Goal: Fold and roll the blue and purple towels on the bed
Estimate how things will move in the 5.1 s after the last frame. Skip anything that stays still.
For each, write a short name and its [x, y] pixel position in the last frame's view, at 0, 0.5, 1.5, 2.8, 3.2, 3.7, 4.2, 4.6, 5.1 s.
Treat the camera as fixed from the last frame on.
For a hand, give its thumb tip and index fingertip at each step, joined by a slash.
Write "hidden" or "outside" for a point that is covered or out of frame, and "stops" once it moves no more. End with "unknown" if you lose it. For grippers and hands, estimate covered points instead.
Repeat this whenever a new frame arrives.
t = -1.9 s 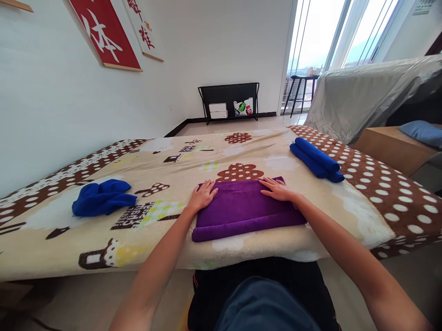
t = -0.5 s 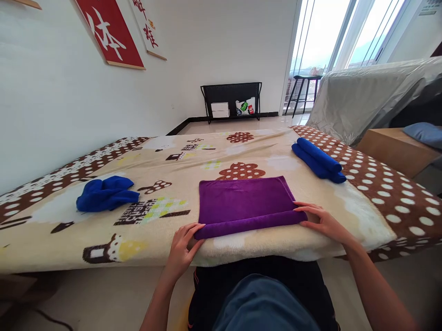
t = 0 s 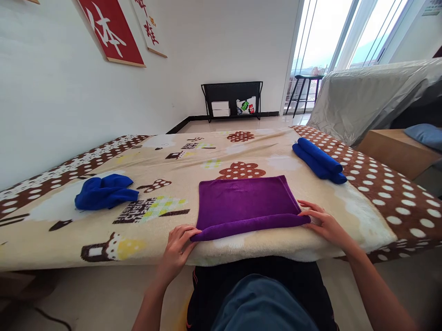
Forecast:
left hand: [196, 239]/[201, 233] [193, 240]/[197, 228] [229, 236]/[237, 218] [245, 224]/[252, 212] [228, 228]/[229, 215] [198, 235]/[203, 222] [193, 232]/[196, 222] [213, 226]/[219, 214] [239, 228]/[248, 217]
right hand: [302, 223]/[297, 217] [303, 223]/[299, 221] [271, 229]/[262, 213] [262, 220]/[254, 213] [281, 222]/[270, 207] [294, 220]/[288, 210] [298, 216]/[292, 209] [282, 216]/[272, 209] [262, 224]/[252, 216]

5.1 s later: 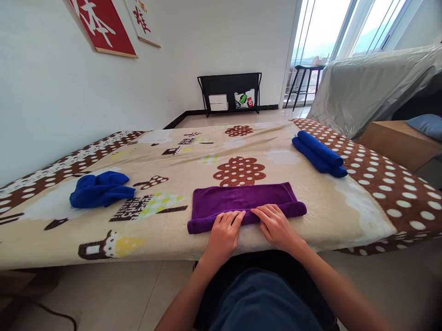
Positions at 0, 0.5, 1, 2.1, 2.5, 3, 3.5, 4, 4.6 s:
left hand: [238, 224]/[246, 213] [226, 219]/[226, 208] [204, 220]/[206, 209] [237, 211]/[237, 201] [231, 200]/[228, 191] [216, 196]/[207, 189] [210, 201]/[210, 192] [198, 226]/[204, 213] [195, 211]/[199, 204]
right hand: [261, 220]/[250, 212] [264, 213]/[262, 200] [280, 208]/[278, 198] [253, 207]/[250, 200] [257, 194]/[256, 189] [276, 192]/[273, 186] [285, 195]/[282, 186] [294, 210]/[288, 198] [290, 195]/[287, 194]

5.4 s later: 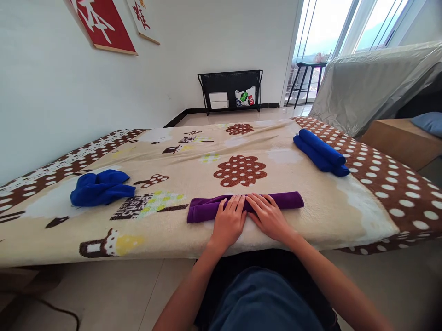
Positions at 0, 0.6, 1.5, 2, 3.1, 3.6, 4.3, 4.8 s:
purple towel: [245, 203] [246, 203] [243, 201] [243, 200] [274, 126] [269, 131] [296, 129] [325, 126]
left hand: [246, 212]/[247, 198] [203, 219]/[205, 205] [243, 209]/[244, 196] [212, 213]/[211, 198] [263, 224]/[258, 217] [265, 222]/[259, 214] [279, 219]/[273, 198] [287, 222]/[276, 198]
right hand: [250, 214]/[244, 199] [289, 208]/[284, 194] [249, 209]/[240, 194] [277, 204]/[272, 188] [276, 79]/[283, 71] [263, 82]/[280, 78] [297, 84]/[321, 78] [341, 62]/[356, 53]

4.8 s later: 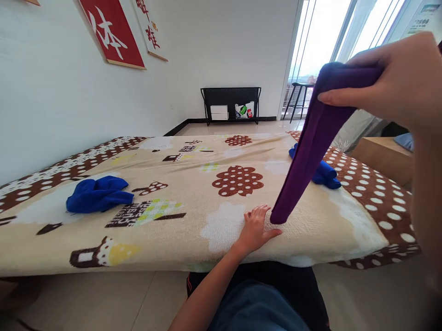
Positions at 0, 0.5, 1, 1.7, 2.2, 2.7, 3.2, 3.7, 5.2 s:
purple towel: [311, 147] [316, 146] [306, 128] [299, 168] stops
blue towel: [98, 195] [98, 195] [98, 195] [98, 193] [127, 191] [224, 205] [221, 204] [217, 204] [231, 225]
left hand: [283, 232]/[273, 208] [280, 231]/[275, 213] [273, 228]/[272, 213] [123, 201]/[111, 203] [163, 192]/[161, 196] [245, 231]/[247, 225] [242, 230]/[249, 212] [239, 225]/[239, 217] [222, 224]/[215, 225]
right hand: [321, 99]/[335, 90] [327, 100]/[347, 96] [319, 125]/[329, 121] [313, 193]/[315, 182] [306, 189]/[303, 183] [249, 241]/[253, 234] [251, 226]/[252, 231] [252, 220]/[253, 229] [261, 233]/[261, 224]

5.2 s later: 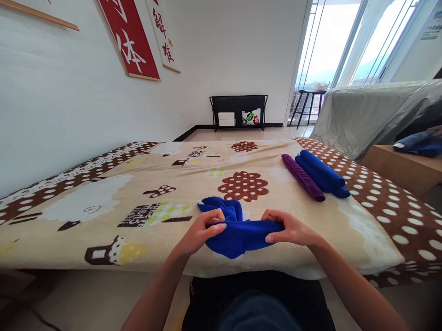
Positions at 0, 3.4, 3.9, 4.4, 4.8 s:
blue towel: [236, 230] [215, 150] [224, 209] [224, 215] [225, 217]
right hand: [266, 239]/[266, 230] [358, 139]/[352, 136] [327, 220]/[324, 219] [340, 236]/[334, 237] [277, 198]/[274, 193]

